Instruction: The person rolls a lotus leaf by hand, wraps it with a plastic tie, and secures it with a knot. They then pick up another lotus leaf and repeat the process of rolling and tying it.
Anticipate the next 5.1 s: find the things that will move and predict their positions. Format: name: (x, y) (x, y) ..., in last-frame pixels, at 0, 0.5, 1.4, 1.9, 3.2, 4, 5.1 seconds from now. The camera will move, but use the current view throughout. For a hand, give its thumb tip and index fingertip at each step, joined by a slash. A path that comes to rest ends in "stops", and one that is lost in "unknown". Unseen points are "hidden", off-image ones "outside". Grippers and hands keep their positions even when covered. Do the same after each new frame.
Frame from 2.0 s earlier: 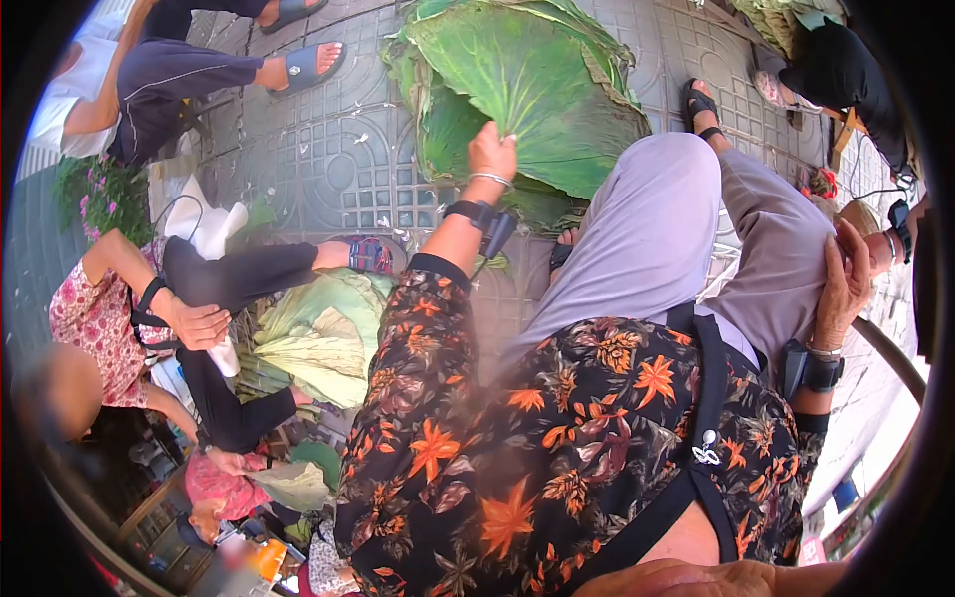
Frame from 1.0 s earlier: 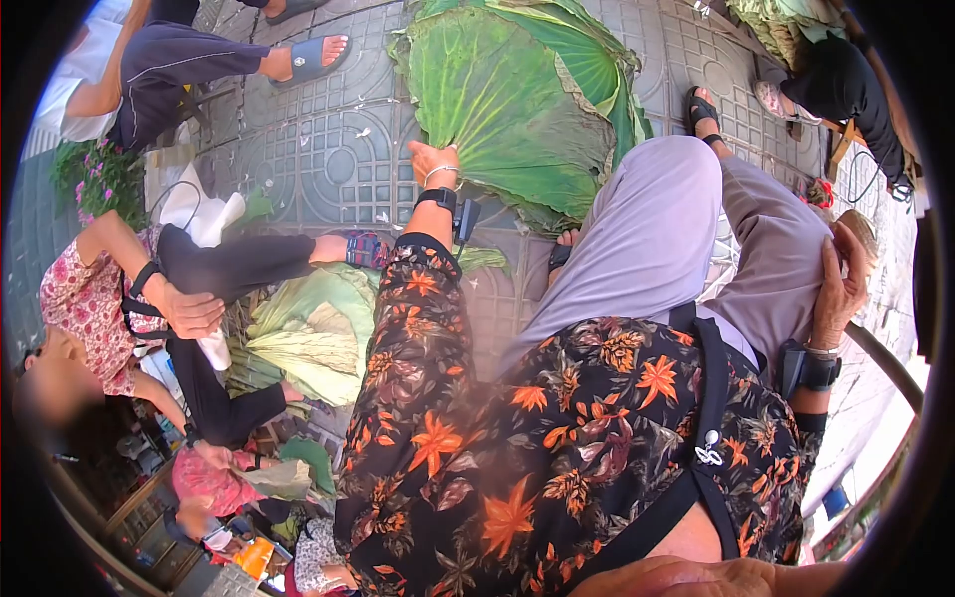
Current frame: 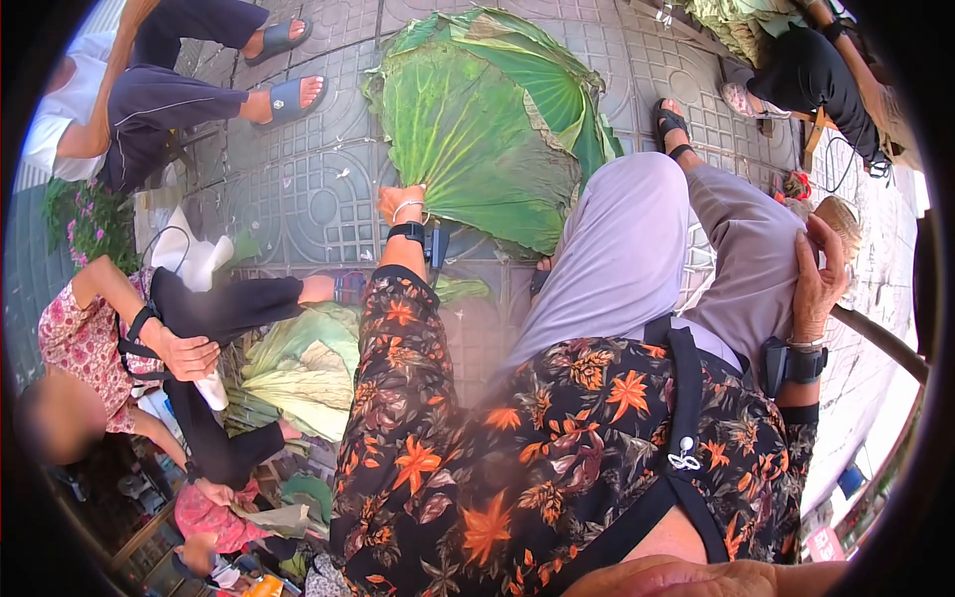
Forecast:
large green lotus leaf bunch: (467, 137) (474, 133) (471, 136) (475, 134) (370, 123) (436, 92) (531, 115)
left hand: (423, 186)/(392, 194) (475, 173)/(463, 160) (430, 198)/(408, 190) (436, 197)/(425, 189) (305, 134)/(298, 117) (373, 137)/(358, 138) (452, 68)/(455, 73)

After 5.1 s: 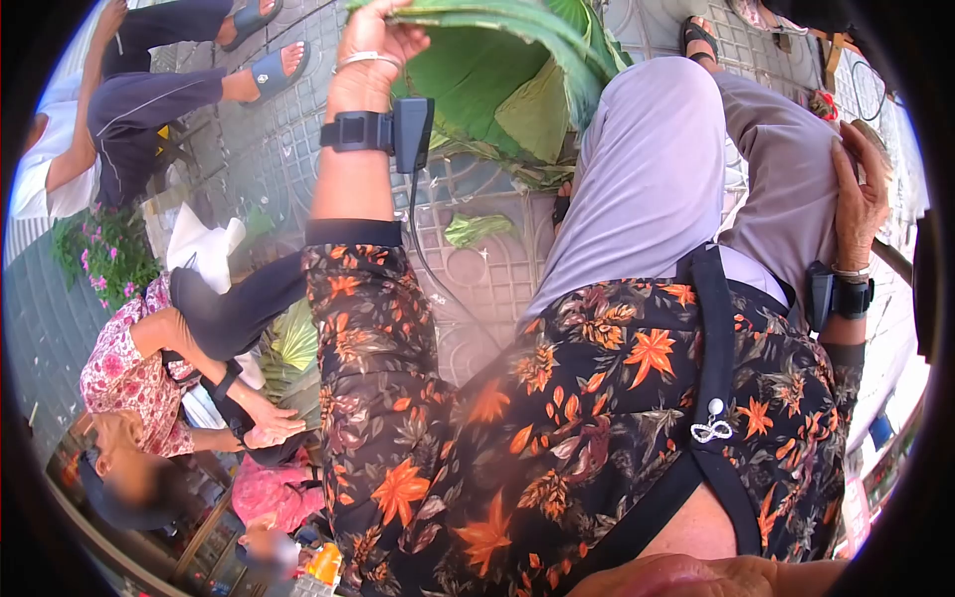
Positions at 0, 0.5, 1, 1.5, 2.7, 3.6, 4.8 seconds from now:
large green lotus leaf bunch: (500, 27) outside (391, 41) (471, 77) (508, 70) outside (837, 137)
left hand: outside/(404, 3) (386, 33)/(385, 27) (290, 66)/(302, 51) outside (505, 22)/(518, 5) outside unknown
right hand: (841, 147)/(844, 123) (841, 148)/(844, 125) (851, 156)/(856, 133) (855, 159)/(860, 137) (850, 207)/(857, 183) (840, 132)/(848, 111) (846, 118)/(780, 102)

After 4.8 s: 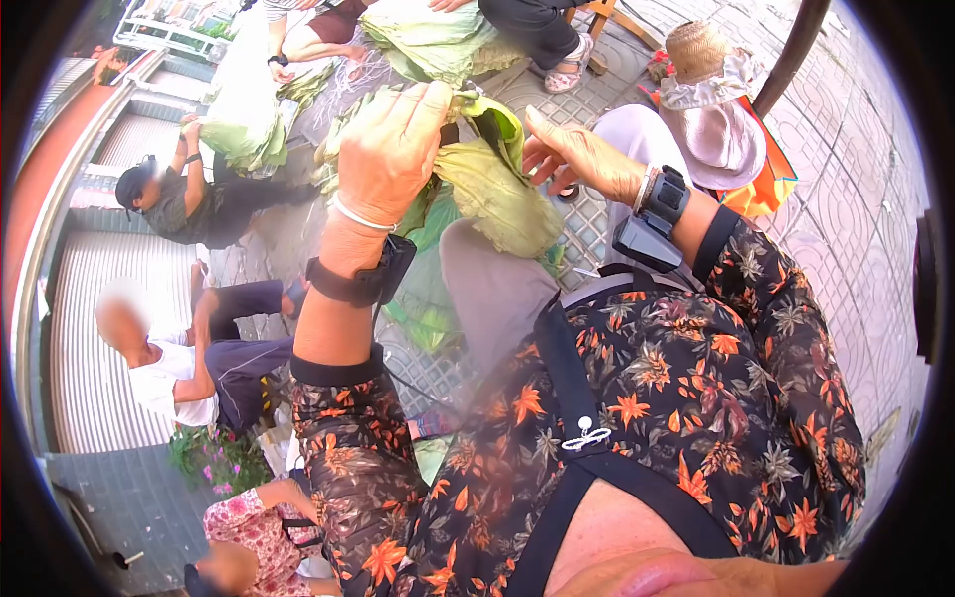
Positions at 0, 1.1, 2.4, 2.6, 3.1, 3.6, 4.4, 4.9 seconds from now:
large green lotus leaf bunch: (485, 172) (492, 81) (463, 130) (469, 116) (425, 169) (415, 191) (424, 193) (439, 226)
left hand: (424, 119)/(448, 82) (475, 148)/(464, 123) (462, 187)/(483, 163) (472, 184)/(473, 178) (473, 194)/(488, 170) (422, 192)/(434, 170) (424, 180)/(434, 169) (357, 215)/(372, 195)
right hand: (533, 117)/(529, 162) (503, 86)/(484, 70) (509, 145)/(494, 123) (509, 142)/(498, 118) (492, 218)/(470, 208) (493, 168)/(492, 155) (495, 243)/(488, 204) (516, 244)/(490, 216)

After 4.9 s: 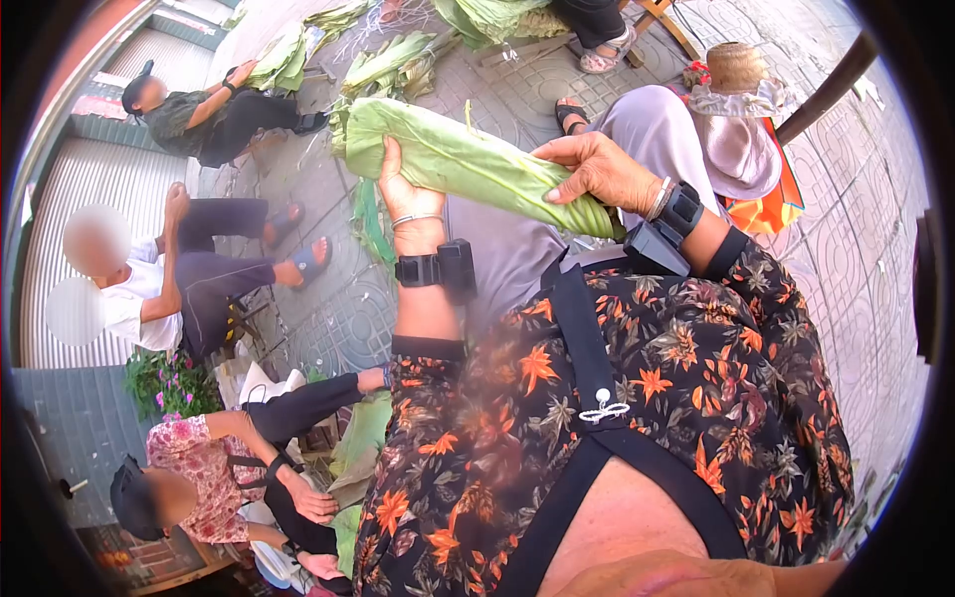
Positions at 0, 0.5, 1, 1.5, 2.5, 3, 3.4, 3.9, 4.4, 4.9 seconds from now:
large green lotus leaf bunch: (470, 164) (488, 128) (492, 131) (492, 147) (440, 234) (412, 204) (439, 169) (466, 171) (492, 160) (504, 158)
white plastic tie: hidden hidden hidden (726, 241) (690, 202) (573, 90) (492, 168) (536, 157) (532, 121) (526, 78)
left hand: (381, 135)/(398, 118) (527, 144)/(527, 127) (522, 154)/(528, 143) (510, 160)/(519, 154) (467, 260)/(478, 249) (468, 247)/(456, 208) (497, 243)/(484, 196) (501, 224)/(499, 189) (528, 208)/(513, 174) (537, 200)/(512, 166)
right hand: (551, 200)/(528, 166) (541, 175)/(533, 150) (627, 99)/(622, 102) (726, 220)/(724, 223) (687, 220)/(691, 218) (583, 113)/(580, 111) (527, 201)/(518, 199) (544, 180)/(532, 175) (598, 148)/(597, 147) (516, 127)/(507, 113)

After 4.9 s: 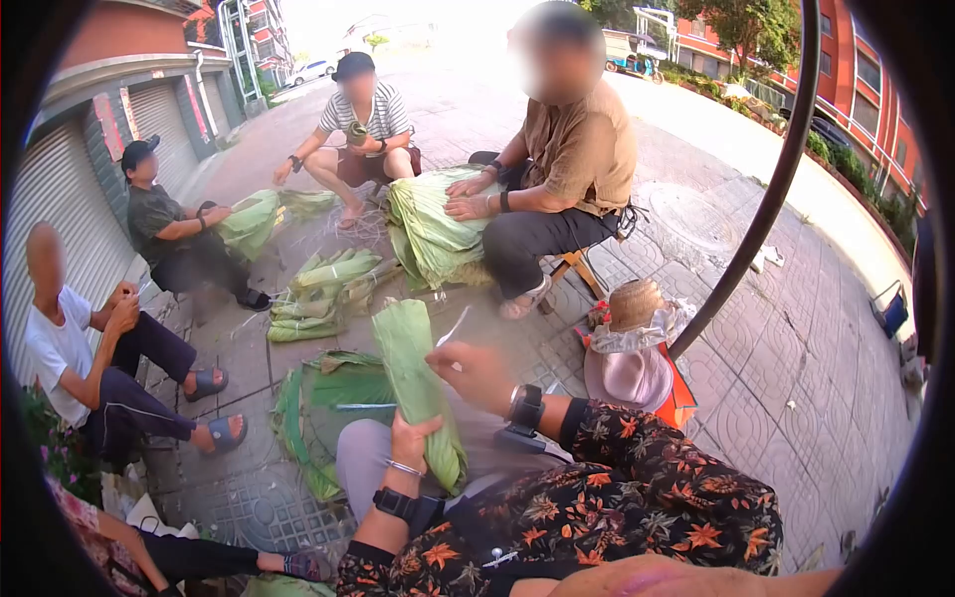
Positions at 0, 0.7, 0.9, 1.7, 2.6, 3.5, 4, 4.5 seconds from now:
large green lotus leaf bunch: (418, 388) (422, 370) (423, 367) (423, 368) (435, 403) stops
white plastic tie: (448, 336) (398, 353) (400, 353) (400, 356) (415, 356) (404, 350) (409, 386) (415, 383)
left hand: (442, 419)/(425, 394) (441, 421)/(423, 393) (443, 422)/(424, 392) (442, 421)/(423, 392) (404, 395)/(410, 386) (396, 398)/(395, 390) (407, 407)/(402, 390) (413, 396)/(408, 401)
right hand: (437, 368)/(432, 357) (405, 403)/(397, 401) (406, 403)/(398, 400) (407, 402)/(400, 399) (410, 405)/(405, 396) (408, 398)/(403, 397) (412, 387)/(410, 386) (412, 390)/(410, 383)

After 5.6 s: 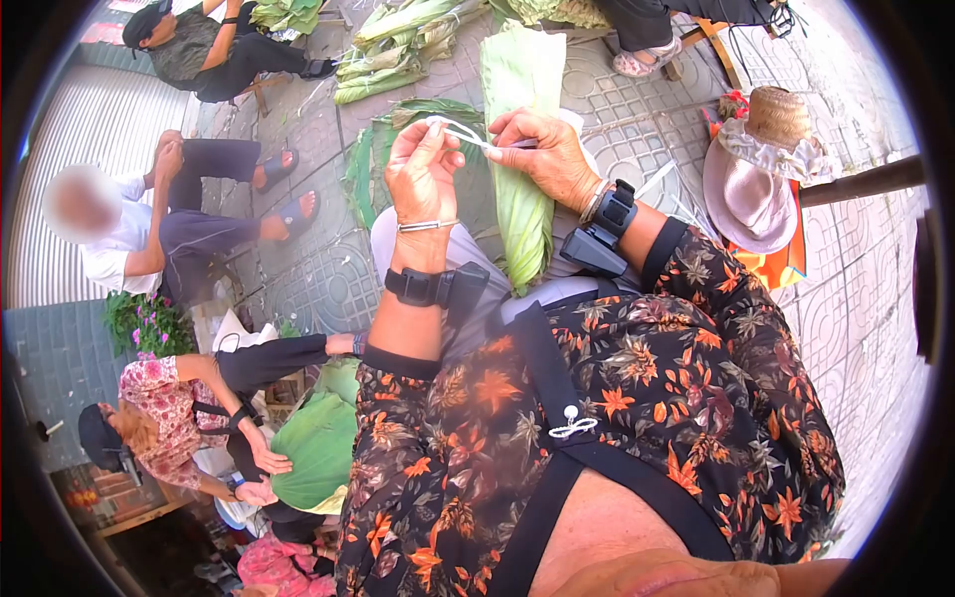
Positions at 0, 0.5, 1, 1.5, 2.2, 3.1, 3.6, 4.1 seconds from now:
white plastic tie: (466, 134) (467, 144) (457, 147) (443, 139) (436, 151) (394, 106) (455, 84) (494, 139)
left hand: (431, 128)/(433, 120) (419, 136)/(419, 132) (388, 143)/(407, 144) (388, 135)/(416, 134) (437, 144)/(458, 150) (404, 112)/(445, 129) (485, 151)/(489, 133) (487, 146)/(491, 143)
right hand: (495, 156)/(505, 153) (495, 154)/(507, 151) (495, 154)/(509, 152) (487, 148)/(497, 152) (476, 154)/(490, 150) (487, 158)/(491, 148) (488, 142)/(493, 145) (497, 141)/(503, 131)

